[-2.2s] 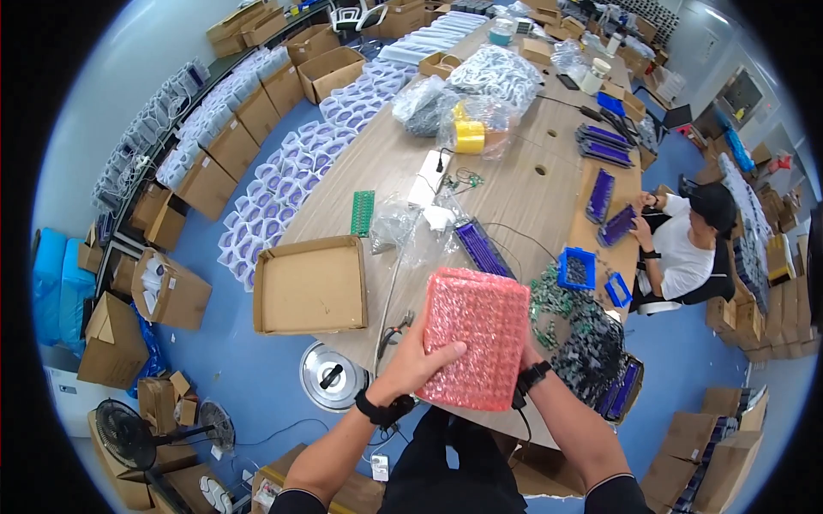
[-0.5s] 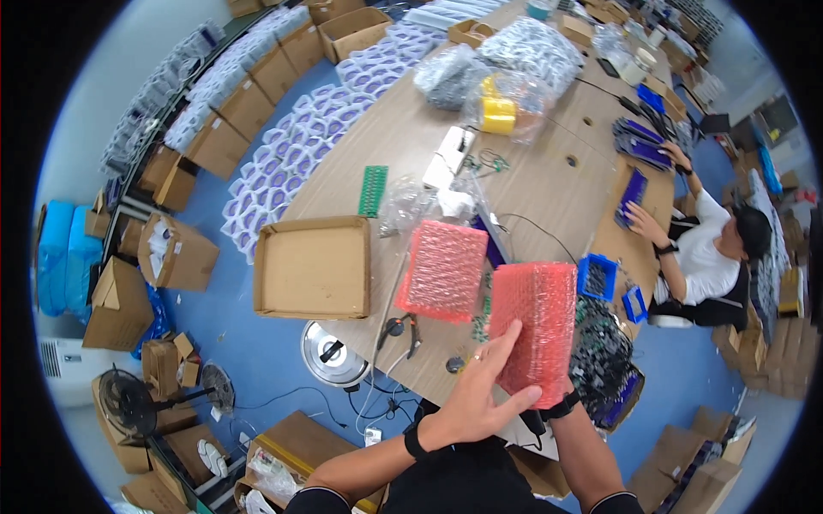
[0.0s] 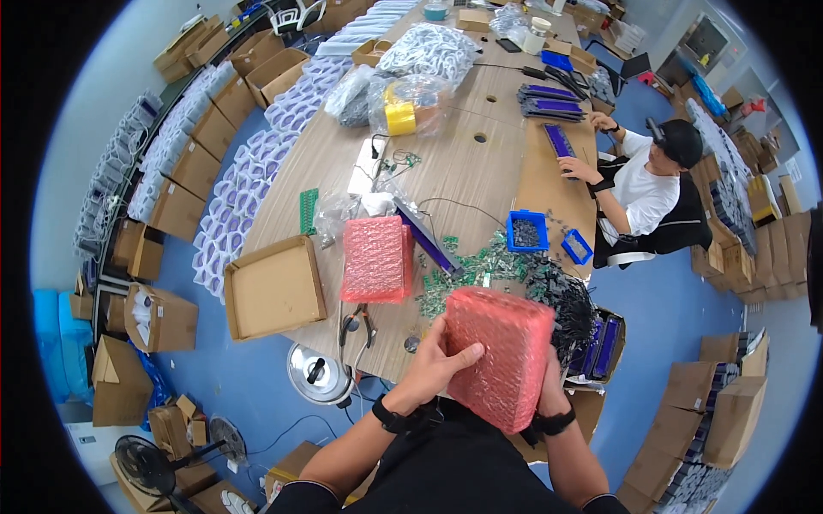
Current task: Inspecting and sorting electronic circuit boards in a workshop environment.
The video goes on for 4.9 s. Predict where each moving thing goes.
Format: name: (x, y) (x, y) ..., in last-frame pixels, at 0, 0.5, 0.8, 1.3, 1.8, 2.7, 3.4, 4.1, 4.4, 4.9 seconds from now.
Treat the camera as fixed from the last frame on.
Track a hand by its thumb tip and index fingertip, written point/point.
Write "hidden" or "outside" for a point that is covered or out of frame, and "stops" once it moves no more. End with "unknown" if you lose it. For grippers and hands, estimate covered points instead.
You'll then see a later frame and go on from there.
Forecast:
pink bubble-wrap packaging: (496, 356) (558, 387) (559, 387) (557, 405) (530, 420) (518, 418) (536, 405) (502, 384) (483, 371) (479, 370)
green circuit board panel: hidden hidden hidden hidden hidden hidden hidden (476, 378) (456, 363) (462, 360)
left hand: (481, 344)/(468, 307) (540, 440)/(553, 405) (535, 439)/(549, 410) (549, 435)/(566, 399) (532, 425)/(532, 413) (506, 455)/(530, 420) (522, 441)/(522, 401) (492, 389)/(473, 347) (469, 372)/(458, 343) (472, 378)/(448, 349)
right hand: (541, 338)/(514, 334) (601, 378)/(561, 355) (602, 372)/(557, 352) (599, 369)/(556, 358) (576, 368)/(529, 365) (538, 356)/(495, 370) (570, 353)/(525, 358) (538, 344)/(507, 347) (503, 348)/(489, 350) (470, 374)/(488, 364)

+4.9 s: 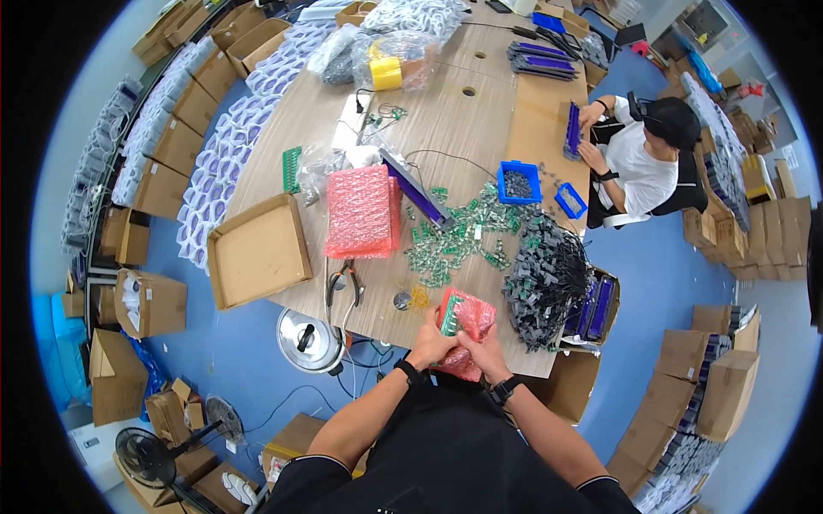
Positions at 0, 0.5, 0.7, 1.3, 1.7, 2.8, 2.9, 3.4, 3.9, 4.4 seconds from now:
pink bubble-wrap packaging: (469, 328) (514, 353) (512, 369) (510, 361) (491, 344) (478, 346) (483, 347) (509, 384) (534, 370) (541, 371)
green circuit board panel: (451, 317) (471, 341) (472, 350) (479, 348) (463, 340) (414, 318) stops
green circuit board panel: hidden hidden hidden hidden hidden (458, 334) (456, 333) (472, 350) (533, 387) (526, 370)
left hand: (463, 336)/(436, 306) (464, 342)/(463, 318) (469, 347)/(466, 319) (482, 350)/(461, 311) (482, 345)/(460, 312) (462, 326)/(450, 309) (462, 327)/(447, 308) (465, 335)/(463, 314) (532, 403)/(524, 351) (538, 416)/(525, 360)
right hand: (461, 332)/(479, 321) (520, 338)/(507, 332) (523, 337)/(498, 336) (507, 347)/(498, 335) (477, 331)/(480, 326) (494, 324)/(476, 327) (500, 327)/(479, 327) (510, 381)/(510, 371) (544, 386)/(524, 366) (546, 376)/(523, 360)

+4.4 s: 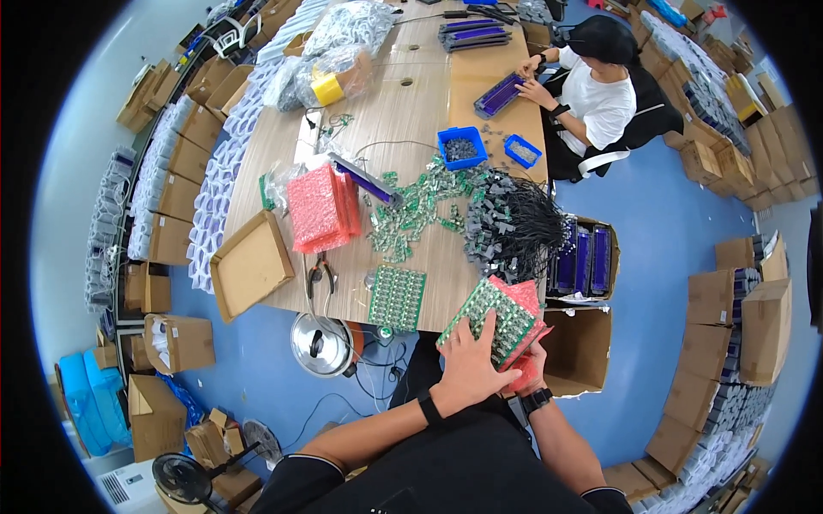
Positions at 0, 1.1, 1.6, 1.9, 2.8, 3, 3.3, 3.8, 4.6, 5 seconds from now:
pink bubble-wrap packaging: (525, 328) (508, 340) (510, 336) (504, 325) (506, 332) (532, 328) (573, 344) (560, 353) (536, 349) (532, 339)
green circuit board panel: (491, 321) (397, 277) (398, 296) (398, 296) (398, 296) (398, 296) (398, 296) (398, 296) hidden hidden
green circuit board panel: hidden hidden hidden (477, 316) (536, 364) (544, 351) (533, 339) (523, 336) (399, 294) (408, 298)
left hand: (517, 373)/(488, 311) (425, 302)/(381, 271) (483, 342)/(466, 307) (495, 342)/(472, 298) (530, 353)/(535, 324) (528, 353)/(514, 305) (559, 392)/(545, 328) (526, 371)/(512, 326) (380, 290)/(372, 282) (529, 360)/(507, 303)
right hand: (530, 332)/(505, 320) (548, 335)/(520, 319) (541, 327)/(514, 318) (517, 317)/(509, 307) (521, 339)/(501, 329) (519, 345)/(497, 337) (529, 334)/(503, 326) (540, 335)/(508, 323) (544, 331)/(513, 325) (543, 322)/(513, 309)

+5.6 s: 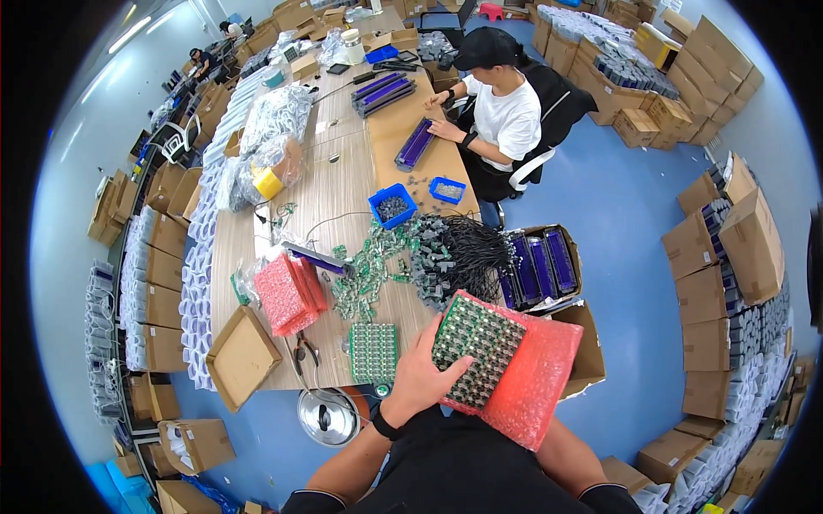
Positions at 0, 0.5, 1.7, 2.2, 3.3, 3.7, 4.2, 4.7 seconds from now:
pink bubble-wrap packaging: (530, 373) (535, 377) (507, 369) (501, 353) (512, 361) (498, 392) (492, 360) (490, 364)
green circuit board panel: (475, 351) (476, 335) (369, 349) (369, 349) (369, 349) (369, 349) (369, 349) hidden
green circuit board panel: hidden hidden hidden hidden (444, 347) (471, 352) (427, 340) (370, 353)
left hand: (467, 359)/(440, 317) (491, 380)/(443, 314) (450, 352)/(429, 325) (495, 367)/(452, 321) (425, 348)/(432, 326) (479, 374)/(446, 329) (402, 358)/(401, 338) (351, 352)/(349, 349)
right hand: (548, 345)/(506, 328) (450, 328)/(410, 312) (483, 371)/(466, 340) (478, 371)/(466, 332) (510, 342)/(491, 336) (487, 333)/(452, 328) (505, 328)/(471, 326) (507, 321)/(466, 327)

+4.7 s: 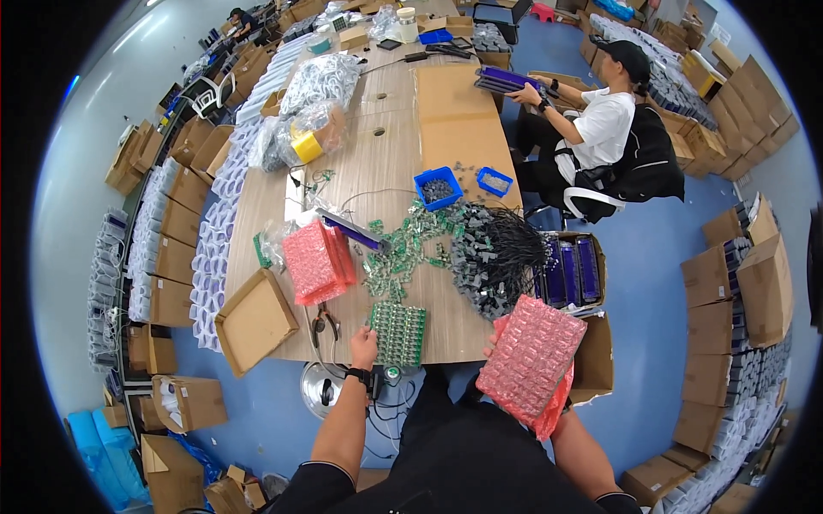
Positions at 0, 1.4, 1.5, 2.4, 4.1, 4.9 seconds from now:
pink bubble-wrap packaging: (531, 362) (519, 376) (527, 377) (460, 488) hidden hidden
green circuit board panel: hidden (456, 360) (429, 351) hidden (555, 424) (420, 366)
left hand: (376, 331)/(375, 327) (457, 347)/(464, 339) (436, 336)/(427, 328) (430, 306)/(389, 278) (558, 446)/(560, 384) (388, 340)/(422, 342)
right hand: (554, 323)/(513, 323) (536, 365)/(527, 352) (546, 368)/(541, 358) (478, 497)/(485, 500) (562, 451)/(564, 435) (449, 343)/(440, 348)

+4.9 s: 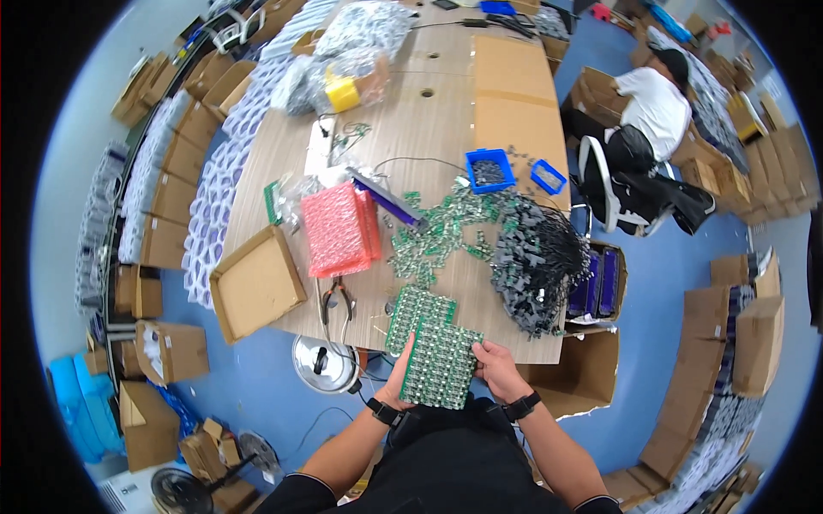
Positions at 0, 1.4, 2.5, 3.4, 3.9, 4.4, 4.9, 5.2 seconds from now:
green circuit board panel: (441, 365) outside outside outside outside stops
left hand: (412, 334)/(447, 340) outside outside outside outside stops
right hand: (475, 344)/(464, 347) outside outside outside outside outside outside outside

